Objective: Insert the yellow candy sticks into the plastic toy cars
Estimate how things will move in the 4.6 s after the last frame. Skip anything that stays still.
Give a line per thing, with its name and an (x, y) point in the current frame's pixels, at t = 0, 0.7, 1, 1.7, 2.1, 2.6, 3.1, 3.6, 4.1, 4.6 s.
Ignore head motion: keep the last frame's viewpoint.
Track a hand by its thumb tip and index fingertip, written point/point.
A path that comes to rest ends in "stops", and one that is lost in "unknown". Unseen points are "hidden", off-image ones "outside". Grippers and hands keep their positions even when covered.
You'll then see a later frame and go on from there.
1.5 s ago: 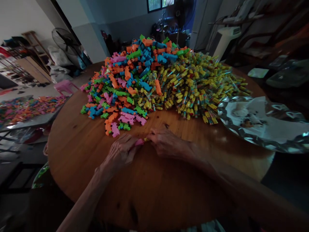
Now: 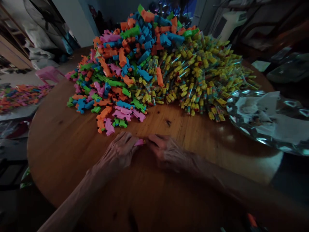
pink toy car: (139, 142) (130, 150) (73, 185) hidden hidden hidden hidden hidden hidden hidden
yellow candy stick: (146, 141) (139, 147) (91, 167) hidden hidden hidden hidden hidden hidden hidden
pink toy car: (139, 115) (139, 115) (138, 117) (149, 133) (146, 139) (143, 151) (147, 149) (149, 148) (150, 148) (144, 150)
yellow candy stick: hidden hidden hidden hidden hidden (174, 142) (158, 146) (157, 145) (158, 146) (153, 149)
left hand: (138, 144)/(140, 144) (129, 153)/(132, 150) (78, 186)/(78, 175) (145, 138)/(149, 128) (144, 141)/(144, 140) (147, 153)/(144, 145) (148, 153)/(151, 150) (148, 152)/(151, 150) (147, 151)/(149, 150) (146, 152)/(147, 149)
right hand: (152, 149)/(148, 148) (146, 147)/(145, 149) (139, 124)/(140, 118) (174, 125)/(175, 123) (189, 120)/(187, 115) (182, 146)/(176, 142) (166, 149)/(161, 148) (165, 151)/(156, 148) (168, 156)/(156, 152) (164, 162)/(156, 155)

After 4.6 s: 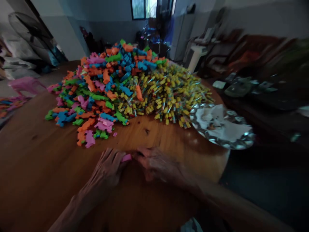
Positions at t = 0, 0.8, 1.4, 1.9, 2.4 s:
right hand: (143, 168)/(136, 162) (122, 139)/(122, 135) (126, 135)/(127, 132) (127, 126)/(130, 126) (136, 133)/(134, 130)

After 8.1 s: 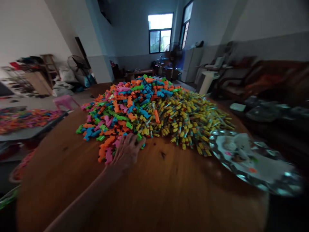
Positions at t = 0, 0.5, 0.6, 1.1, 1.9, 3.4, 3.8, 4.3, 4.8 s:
green toy car: (141, 140) (141, 147) (143, 151) (142, 161) (145, 165) (145, 165) (145, 165) (145, 165) (138, 174)
yellow candy stick: hidden hidden hidden hidden hidden (153, 162) (152, 163) (151, 164) (151, 170)
left hand: (133, 146)/(144, 139) (135, 156)/(146, 150) (137, 161)/(150, 155) (138, 172)/(140, 163) (143, 166)/(143, 169) (144, 168)/(145, 166) (142, 167)/(145, 166) (136, 170)/(144, 159) (129, 180)/(133, 174)

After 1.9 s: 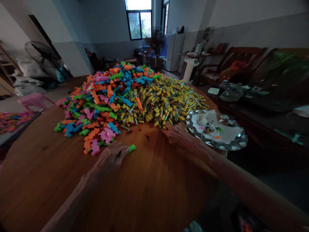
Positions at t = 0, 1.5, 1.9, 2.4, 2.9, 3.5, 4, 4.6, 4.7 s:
green toy car: (130, 149) (130, 149) (131, 149) (131, 150) (124, 158) hidden hidden hidden hidden
yellow candy stick: hidden (138, 146) (138, 147) (137, 148) (136, 152) hidden hidden hidden hidden
blue toy car: (113, 128) (113, 128) (113, 128) (113, 128) (113, 128) (113, 128) (114, 129) (134, 146) (134, 145)
yellow candy stick: hidden (171, 132) (171, 132) (171, 132) (171, 132) (164, 135) (160, 140) (143, 142) (143, 143)
left hand: (128, 150)/(128, 153) (129, 152)/(131, 151) (128, 152)/(131, 150) (123, 155)/(129, 145) (116, 165)/(120, 159) (60, 187)/(63, 174) (115, 124)/(110, 129) (137, 146)/(136, 146) (136, 147)/(136, 147)
right hand: (169, 137)/(163, 133) (143, 148)/(140, 150) (142, 152)/(138, 154) (143, 156)/(142, 157) (152, 150)/(146, 147) (169, 144)/(165, 142) (163, 152)/(158, 148) (152, 145)/(145, 144) unknown

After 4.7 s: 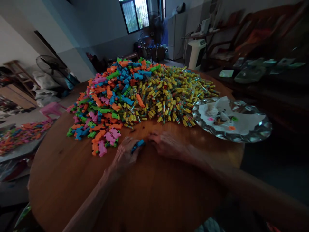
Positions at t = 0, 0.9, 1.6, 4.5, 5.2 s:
pink toy car: (115, 133) (115, 133) (115, 133) (138, 137) (140, 137)
left hand: (140, 146)/(141, 145) (140, 146)/(142, 145) (140, 147)/(141, 147) (136, 137)/(139, 140) (132, 140)/(139, 139)

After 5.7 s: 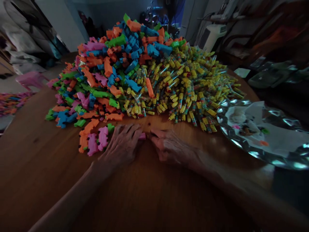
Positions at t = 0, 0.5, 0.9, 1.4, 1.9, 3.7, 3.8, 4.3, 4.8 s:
pink toy car: (141, 136) (142, 135) (141, 136) (152, 142) (173, 146) hidden hidden hidden hidden
yellow candy stick: (148, 135) (149, 135) (147, 135) (167, 147) (188, 161) hidden hidden hidden hidden
green toy car: hidden hidden hidden hidden hidden (120, 164) (119, 164) (122, 162) (126, 159)
left hand: (132, 142)/(141, 131) (130, 142)/(139, 133) (141, 142)/(145, 130) unknown
right hand: (157, 146)/(156, 147) (155, 146)/(153, 146) (157, 146)/(152, 144) (171, 166)/(170, 161) (191, 167)/(180, 161) (148, 155)/(143, 153) (146, 156)/(143, 153) (148, 158)/(143, 156) (145, 159)/(139, 157)

